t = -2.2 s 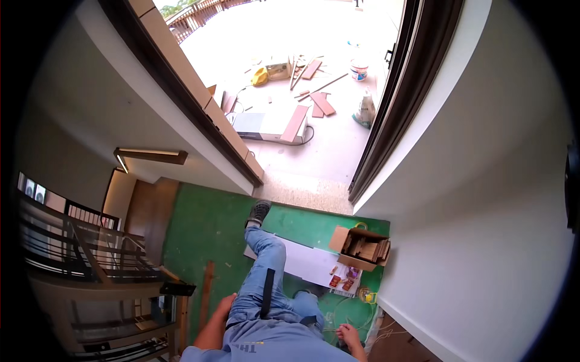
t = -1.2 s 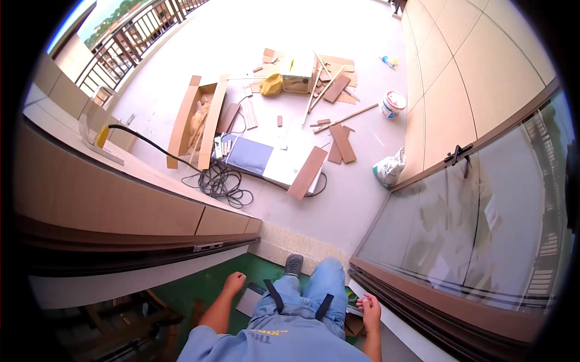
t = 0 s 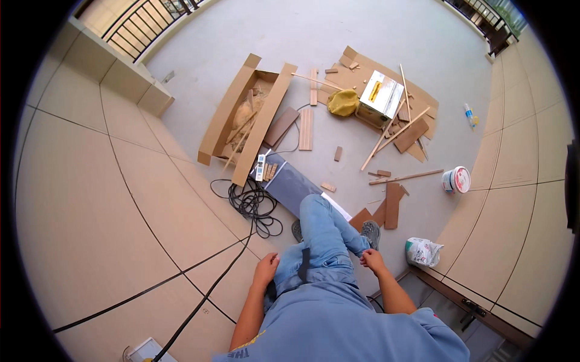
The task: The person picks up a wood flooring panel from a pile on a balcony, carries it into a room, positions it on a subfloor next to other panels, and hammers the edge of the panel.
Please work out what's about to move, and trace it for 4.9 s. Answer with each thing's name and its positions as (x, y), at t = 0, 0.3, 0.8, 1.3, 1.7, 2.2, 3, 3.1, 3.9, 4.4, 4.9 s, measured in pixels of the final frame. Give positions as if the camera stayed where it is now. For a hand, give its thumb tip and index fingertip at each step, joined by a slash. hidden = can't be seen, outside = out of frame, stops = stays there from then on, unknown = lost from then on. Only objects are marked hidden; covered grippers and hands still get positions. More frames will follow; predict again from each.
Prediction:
wide short brown flooring panel: (305, 129) (305, 129) (305, 129) (305, 129) (303, 130) (312, 116) (289, 135) (290, 133) (305, 160) (312, 167) (317, 167)
left hand: (279, 258)/(276, 253) (268, 256)/(266, 256) (291, 191)/(285, 197) (290, 186)/(284, 191) (294, 190)/(287, 196) (299, 218)/(290, 224) (268, 154)/(252, 147) (268, 149)/(254, 143) (260, 196)/(254, 187) (266, 202)/(259, 193) (272, 218)/(272, 228)
right hand: (364, 252)/(362, 252) (358, 208)/(357, 211) (315, 145)/(317, 146) (307, 144)/(315, 144) (302, 142)/(312, 144) (329, 132)/(323, 123) (337, 150)/(316, 139) (338, 149)/(317, 137) (335, 168)/(316, 160) (338, 173)/(321, 167) (338, 177)/(325, 171)

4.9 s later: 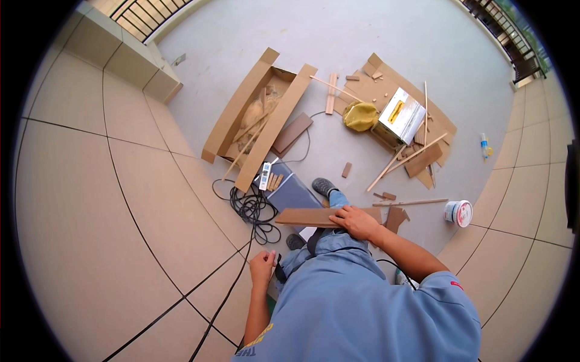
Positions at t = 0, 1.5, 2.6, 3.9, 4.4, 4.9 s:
wide short brown flooring panel: (325, 217) (311, 220) (304, 193) (297, 193) (297, 193) hidden
narrow notched brown flooring panel: (331, 93) (331, 93) (330, 96) (331, 229) (315, 311) outside
left hand: (273, 253)/(272, 261) (315, 242)/(305, 217) (306, 203)/(301, 189) (313, 256)/(307, 258) (334, 320)/(334, 314) (309, 357)/outside
right hand: (344, 225)/(332, 217) (321, 209)/(310, 208) (328, 112)/(336, 112) (369, 177)/(371, 193) (305, 288)/(302, 280) outside

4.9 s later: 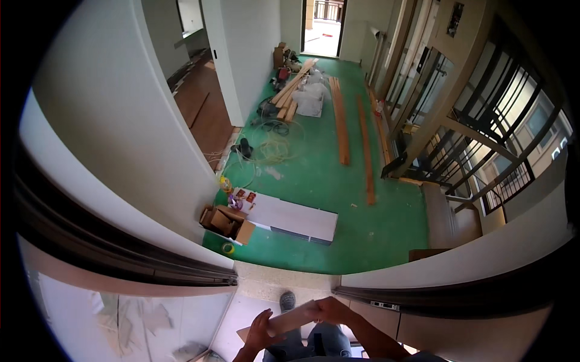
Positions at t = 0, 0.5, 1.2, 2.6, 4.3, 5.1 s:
narrow notched brown flooring panel: (286, 321) (256, 271) (253, 223) (221, 119) (117, 145) (90, 175)
left hand: (285, 337)/(272, 315) (266, 284)/(251, 283) (260, 215)/(258, 224) (219, 102)/(221, 110) (115, 137)/(118, 144) (93, 169)/(98, 175)
right hand: (306, 311)/(307, 312) (360, 240)/(361, 243) (349, 141)/(349, 145) (227, 85)/(228, 88) (126, 118)/(127, 119) (93, 158)/(95, 157)

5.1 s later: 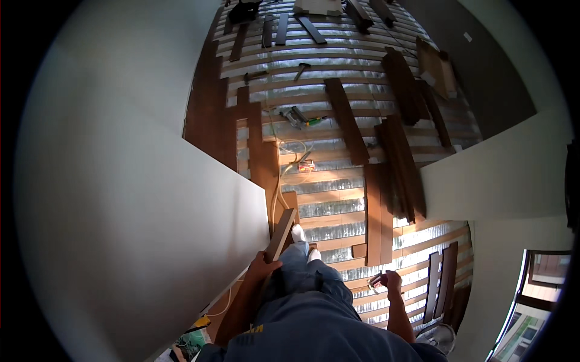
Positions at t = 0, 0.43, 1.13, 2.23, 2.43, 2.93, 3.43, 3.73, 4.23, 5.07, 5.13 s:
narrow notched brown flooring panel: (275, 248) (266, 205) (271, 164) (198, 112) (202, 105) (230, 74) (241, 62) (238, 71) (242, 71) (246, 76) (245, 76)
claw hammer with dark handle: (256, 75) (256, 75) (256, 75) (256, 75) (256, 75) (256, 75) (256, 75) (256, 75) (255, 69) (262, 53) (261, 53)
left hand: (280, 264)/(268, 255) (276, 213)/(263, 213) (282, 160)/(271, 175) (199, 106)/(196, 118) (204, 100)/(200, 111) (235, 70)/(229, 79) (246, 58)/(237, 65) (243, 70)/(234, 71) (243, 66)/(238, 65) (249, 73)/(243, 71) (249, 73)/(242, 72)
right hand: (382, 277)/(379, 280) (375, 261)/(378, 262) (379, 107)/(376, 111) (293, 81)/(293, 86) (299, 74)/(299, 79) (297, 34)/(298, 36) (276, 39)/(277, 41) (267, 62)/(269, 62) (259, 70)/(255, 72) (263, 54)/(264, 53) (262, 54)/(263, 53)

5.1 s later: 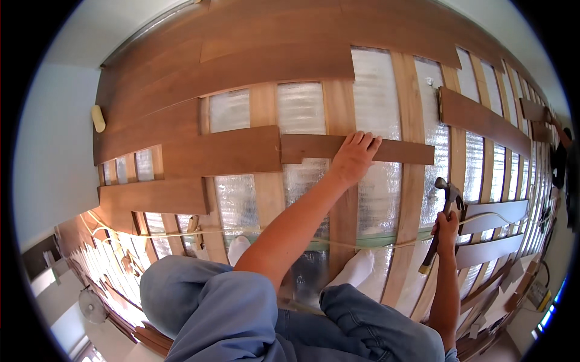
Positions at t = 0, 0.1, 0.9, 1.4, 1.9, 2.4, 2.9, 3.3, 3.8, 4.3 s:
narrow notched brown flooring panel: (358, 148) (358, 148) (361, 144) (359, 142) (352, 143) (349, 144) stops
claw hammer with dark handle: (443, 218) (444, 217) (451, 184) (468, 183) (466, 177) (455, 181) (466, 182) (464, 178) (444, 187) (462, 185)
left hand: (374, 163)/(381, 140) (372, 161)/(380, 138) (366, 155)/(369, 128) (363, 156)/(368, 129) (366, 156)/(367, 129) (367, 157)/(365, 130) (359, 157)/(361, 133) (358, 157)/(360, 130) (356, 156)/(359, 130) (354, 158)/(355, 130)
right hand: (439, 214)/(441, 218) (441, 212)/(441, 216) (446, 172)/(448, 173) (461, 169)/(460, 171) (457, 166)/(458, 168) (447, 174)/(449, 175) (456, 170)/(459, 173) (460, 165)/(460, 168) (443, 173)/(441, 177) (452, 173)/(453, 174)

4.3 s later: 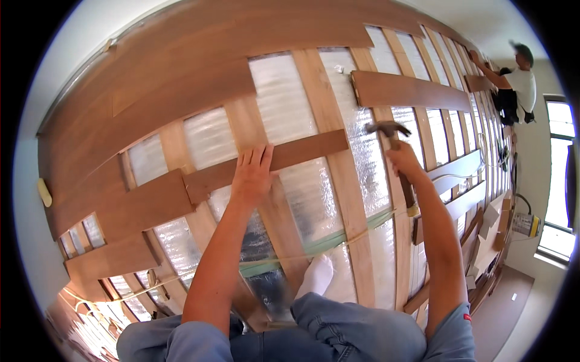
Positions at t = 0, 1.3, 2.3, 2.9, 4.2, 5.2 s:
narrow notched brown flooring panel: (266, 160) (257, 160) (254, 162) (253, 160) (258, 177) (254, 165)
claw hammer with dark handle: (400, 162) (402, 154) (390, 164) (377, 168) (387, 213) (386, 181)
left hand: (277, 172)/(269, 144) (278, 169)/(268, 143) (272, 170)/(263, 144) (271, 170)/(263, 144) (249, 180)/(253, 177) (266, 173)/(260, 147)
right hand: (386, 154)/(388, 154) (394, 141)/(396, 147) (377, 156)/(380, 157) (368, 161)/(371, 160) (380, 201)/(383, 204) (373, 176)/(377, 177)

